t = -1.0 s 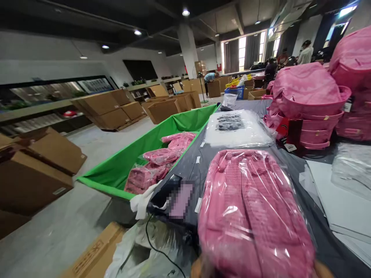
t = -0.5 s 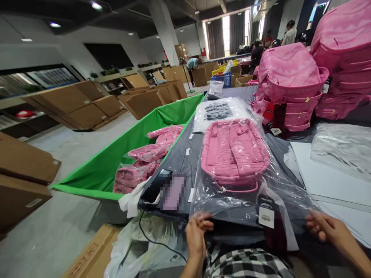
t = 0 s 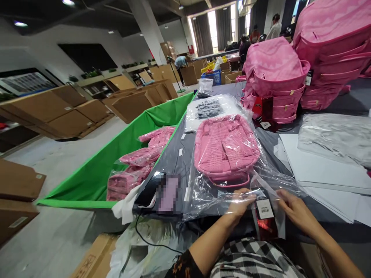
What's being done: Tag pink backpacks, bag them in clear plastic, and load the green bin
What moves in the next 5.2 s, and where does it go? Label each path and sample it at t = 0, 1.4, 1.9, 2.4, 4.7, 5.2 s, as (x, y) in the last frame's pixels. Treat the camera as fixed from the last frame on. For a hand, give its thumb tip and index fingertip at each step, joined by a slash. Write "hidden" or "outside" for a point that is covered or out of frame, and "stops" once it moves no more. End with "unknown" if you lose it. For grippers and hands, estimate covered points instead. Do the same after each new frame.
clear plastic bag: (229, 164) (234, 155) (235, 161) (235, 166) (236, 166) (237, 170)
left hand: (260, 194)/(253, 196) (259, 172)/(264, 170) (277, 157)/(278, 154) (195, 206)/(196, 203) (192, 203)/(191, 212) (179, 208)/(185, 201)
right hand: (274, 197)/(270, 197) (295, 151)/(287, 149) (294, 183)/(292, 173) (307, 201)/(312, 208) unknown

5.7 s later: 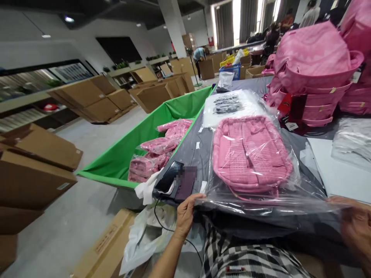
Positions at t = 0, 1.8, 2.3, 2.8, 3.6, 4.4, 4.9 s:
clear plastic bag: (253, 166) (256, 158) (254, 157) stops
left hand: (194, 196)/(202, 196) (258, 180)/(247, 182) (257, 180)/(245, 183) (258, 181)/(246, 183) (255, 180)/(247, 180) (253, 178)/(247, 180) (225, 173)/(224, 176)

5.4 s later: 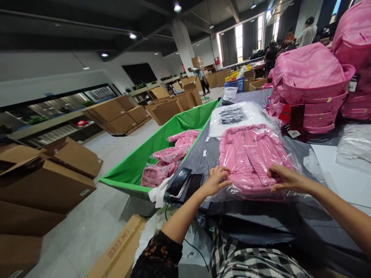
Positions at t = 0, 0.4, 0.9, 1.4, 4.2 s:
pink backpack: (254, 159) (254, 159) (254, 159) (254, 159) (222, 120)
clear plastic bag: (255, 163) (256, 164) (252, 165) (252, 165) (222, 121)
left hand: (233, 182)/(229, 183) (234, 184)/(230, 184) (235, 180)/(226, 184) (233, 179)/(224, 185) (169, 153)/(174, 145)
right hand: (267, 189)/(271, 178) (267, 190)/(271, 178) outside outside (219, 147)/(223, 131)

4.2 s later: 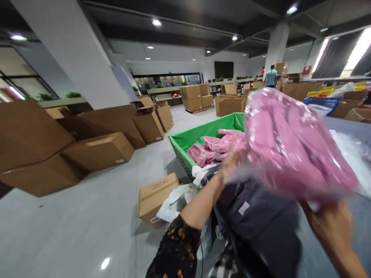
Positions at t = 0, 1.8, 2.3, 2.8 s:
pink backpack: (293, 145) (235, 143) stops
clear plastic bag: (293, 147) (235, 143) stops
pink backpack: outside outside outside (352, 250)
left hand: (238, 156)/(240, 149) (298, 235)/(299, 212) (295, 235)/(297, 214) (279, 198)/(274, 185)

